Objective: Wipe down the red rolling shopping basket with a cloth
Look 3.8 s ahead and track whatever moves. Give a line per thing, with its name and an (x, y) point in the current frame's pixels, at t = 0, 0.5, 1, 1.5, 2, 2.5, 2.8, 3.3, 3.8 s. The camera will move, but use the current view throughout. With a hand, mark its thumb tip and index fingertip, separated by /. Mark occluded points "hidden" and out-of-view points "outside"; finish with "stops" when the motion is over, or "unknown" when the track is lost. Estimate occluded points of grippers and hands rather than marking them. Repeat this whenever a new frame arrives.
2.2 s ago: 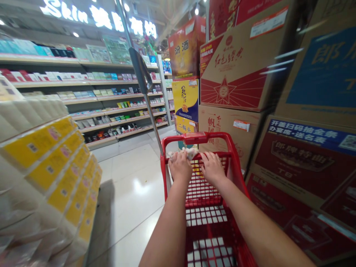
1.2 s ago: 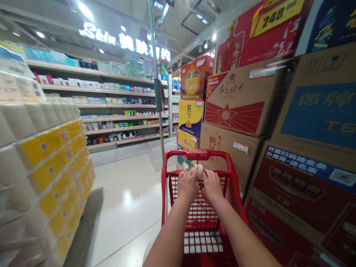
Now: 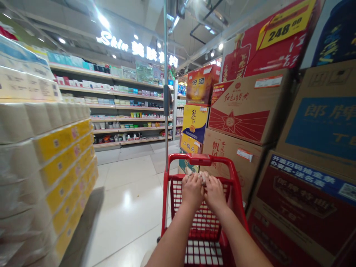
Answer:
crumpled off-white cloth: (201, 177) (191, 175) (197, 173) (206, 175) (208, 176) (202, 180) (205, 179) (211, 176) (211, 177)
left hand: (200, 185)/(203, 176) (188, 179)/(190, 172) (195, 177)/(199, 167) (189, 175)/(189, 173) (187, 182)/(189, 175) (186, 187)/(187, 176) stops
right hand: (205, 188)/(202, 174) (204, 187)/(201, 175) (196, 191)/(196, 171) (208, 187)/(204, 173) (210, 181)/(207, 172) (206, 188)/(198, 179) (209, 186)/(202, 175) (205, 184)/(201, 177) (203, 182)/(202, 174)

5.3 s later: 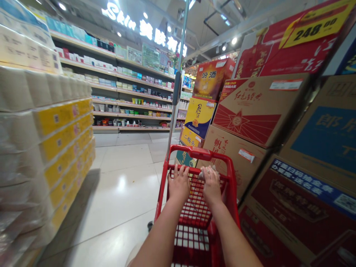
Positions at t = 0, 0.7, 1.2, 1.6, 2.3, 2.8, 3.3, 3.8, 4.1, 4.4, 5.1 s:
crumpled off-white cloth: (209, 171) (207, 172) (203, 176) (206, 173) (197, 218) (212, 195) (227, 197) (231, 221) (234, 239) (227, 255) (193, 256)
red rolling shopping basket: (194, 215) (195, 224) (196, 230) (195, 229) outside (185, 250) (186, 250) outside outside outside outside
left hand: (187, 180)/(189, 168) (188, 180)/(189, 168) (190, 180)/(190, 168) (189, 180)/(190, 168) (157, 224)/(151, 198) (181, 231)/(187, 207) (194, 222)/(189, 210) (210, 241)/(200, 232) outside/(201, 259) outside/(200, 262) outside/(187, 253)
right hand: (208, 181)/(202, 169) (207, 180)/(203, 171) (205, 180)/(200, 174) (206, 179)/(202, 173) (205, 228)/(201, 212) (212, 201)/(220, 190) (227, 200)/(235, 191) (238, 235)/(233, 211) (247, 262)/(235, 226) outside/(224, 237) (203, 266)/(192, 250)

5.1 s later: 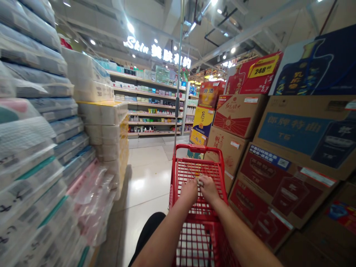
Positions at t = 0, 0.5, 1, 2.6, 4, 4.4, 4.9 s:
crumpled off-white cloth: (200, 181) (202, 177) (202, 182) (201, 184) (187, 163) (195, 173) (196, 176)
left hand: (194, 190)/(197, 180) (195, 190)/(198, 179) (196, 190)/(198, 182) (197, 187)/(196, 175) (187, 170)/(191, 164) (195, 180)/(199, 173) (190, 185)/(200, 177)
right hand: (204, 184)/(199, 179) (200, 183)/(197, 180) (208, 189)/(200, 181) (207, 184)/(211, 173) (213, 192)/(210, 183) (213, 192)/(209, 184) (213, 193)/(209, 186)

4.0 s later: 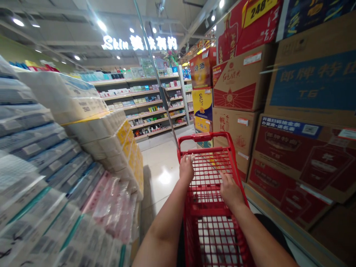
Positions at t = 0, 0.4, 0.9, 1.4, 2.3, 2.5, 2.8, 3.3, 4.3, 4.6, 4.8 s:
crumpled off-white cloth: (191, 157) (201, 166) (202, 169) (194, 165) (211, 176) (196, 166) (193, 164) (200, 170) (191, 168) (193, 156) (199, 160)
left hand: (192, 164)/(195, 157) (203, 173)/(205, 165) (198, 180)/(207, 169) (192, 176)/(198, 167) (204, 182)/(213, 176) (196, 176)/(202, 168) (194, 173)/(199, 165) (195, 180)/(203, 168) (189, 175)/(195, 166) (192, 167)/(196, 156) (197, 170)/(203, 161)

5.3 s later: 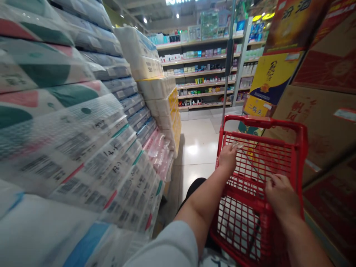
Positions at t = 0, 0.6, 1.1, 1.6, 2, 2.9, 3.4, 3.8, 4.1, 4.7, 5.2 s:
crumpled off-white cloth: (237, 147) (249, 158) (239, 154) (250, 166) (264, 167) (257, 169) (261, 170) (261, 170) (258, 169) (254, 171) (258, 175)
left hand: (235, 156)/(241, 148) (245, 167)/(253, 163) (235, 163)/(243, 158) (243, 173)/(253, 170) (260, 182)/(268, 163) (251, 179)/(244, 175) (246, 174)/(243, 177) (250, 172)/(243, 175) stops
right hand: (271, 183)/(265, 175) (269, 180)/(265, 175) (269, 179)/(265, 174) (270, 178)/(265, 173) (262, 175)/(266, 165) (267, 173)/(266, 168) (252, 177)/(248, 167) (261, 179)/(263, 162) (256, 178)/(248, 166) (259, 180)/(253, 167) (263, 182)/(254, 169)

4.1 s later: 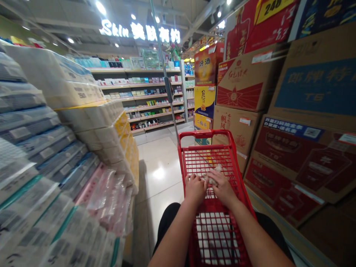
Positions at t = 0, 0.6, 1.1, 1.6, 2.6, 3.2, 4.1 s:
crumpled off-white cloth: (214, 174) (212, 177) (215, 180) (216, 175) (217, 176) (225, 173) (213, 177)
right hand: (215, 183)/(207, 174) (217, 184)/(210, 174) (220, 184)/(211, 175) (217, 185)/(215, 170) (220, 184)/(213, 176) (224, 179)/(221, 170) (217, 184)/(210, 177)

